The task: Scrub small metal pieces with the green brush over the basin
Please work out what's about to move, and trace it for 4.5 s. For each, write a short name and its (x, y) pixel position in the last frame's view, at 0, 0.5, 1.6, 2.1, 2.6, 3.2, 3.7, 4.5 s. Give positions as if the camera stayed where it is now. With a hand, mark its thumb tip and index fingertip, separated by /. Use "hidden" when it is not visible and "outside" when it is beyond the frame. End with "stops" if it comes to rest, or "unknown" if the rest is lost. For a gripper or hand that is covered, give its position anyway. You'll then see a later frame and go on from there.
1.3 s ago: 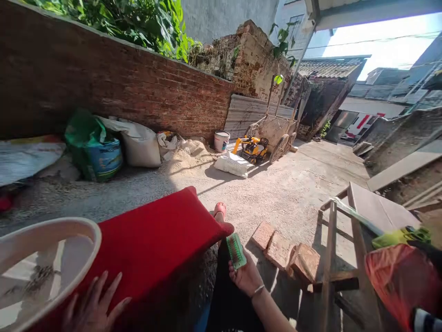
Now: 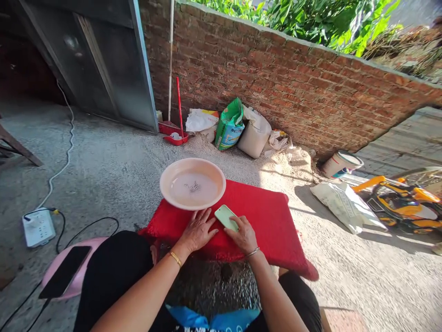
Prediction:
green scrub brush: (227, 219) (297, 231) (235, 188) (306, 213) (305, 220) (238, 208) (251, 211) (271, 217)
right hand: (230, 227)/(232, 218) (290, 233)/(297, 234) (232, 193)/(237, 189) (300, 213)/(305, 216) (299, 221)/(303, 224) (238, 216)/(241, 209) unknown

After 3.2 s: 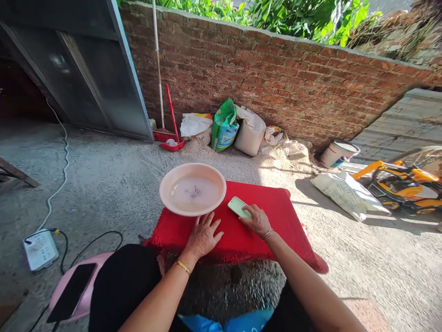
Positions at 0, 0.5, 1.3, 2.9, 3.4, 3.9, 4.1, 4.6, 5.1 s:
green scrub brush: (240, 208) (254, 211) (275, 214) hidden (237, 223) (226, 225) (229, 222) (232, 220) (243, 213)

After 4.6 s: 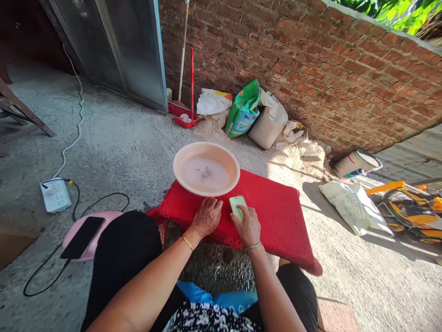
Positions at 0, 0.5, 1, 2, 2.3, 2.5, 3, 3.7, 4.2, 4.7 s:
green scrub brush: (239, 207) (250, 203) (272, 208) (292, 225) (247, 200) (242, 193) (310, 225) (311, 240) (289, 238) (286, 242)
left hand: (220, 210)/(224, 204) (220, 210)/(224, 205) (220, 210)/(222, 208) (219, 210)/(222, 209) (219, 210)/(222, 207) (220, 210)/(222, 206) (219, 209)/(221, 206) (220, 208)/(221, 205) (233, 219)/(235, 216) (298, 249)/(290, 238)
right hand: (234, 214)/(238, 207) (243, 206)/(249, 200) (264, 210)/(271, 206) (282, 224)/(289, 221) (242, 206)/(247, 199) (238, 198)/(242, 191) (299, 224)/(306, 223) (301, 240)/(309, 238) (298, 238)/(283, 229) (289, 242)/(280, 237)

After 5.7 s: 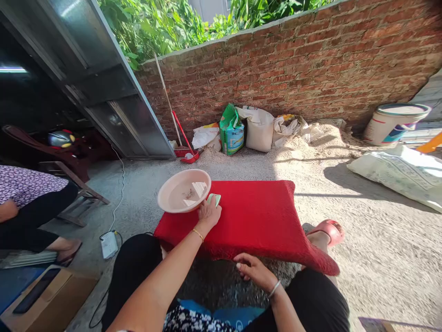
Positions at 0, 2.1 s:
green scrub brush: (213, 201) (293, 248)
left hand: (219, 207)/(215, 197) (288, 262)/(289, 246)

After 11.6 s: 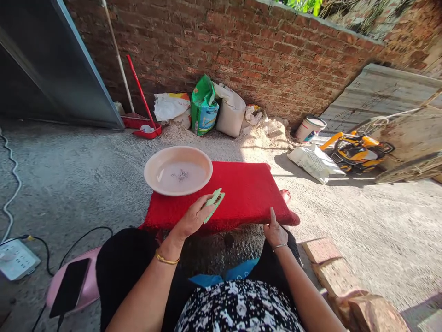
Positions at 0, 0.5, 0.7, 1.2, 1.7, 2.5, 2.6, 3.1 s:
green scrub brush: (214, 205) (215, 205) (216, 206) (227, 210) (234, 214) (274, 204) (274, 204) (258, 206)
left hand: (215, 205)/(219, 197) (216, 206)/(221, 197) (216, 205)/(221, 197) (225, 209)/(229, 200) (238, 219)/(239, 210) (204, 201)/(205, 193) (201, 199)/(202, 192) (201, 200)/(204, 196)
right hand: (267, 224)/(273, 209) (229, 233)/(229, 212) (214, 245)/(206, 229) (233, 224)/(234, 209) (236, 224)/(233, 211) (273, 206)/(279, 199) (272, 206)/(278, 199) (256, 210)/(261, 201)

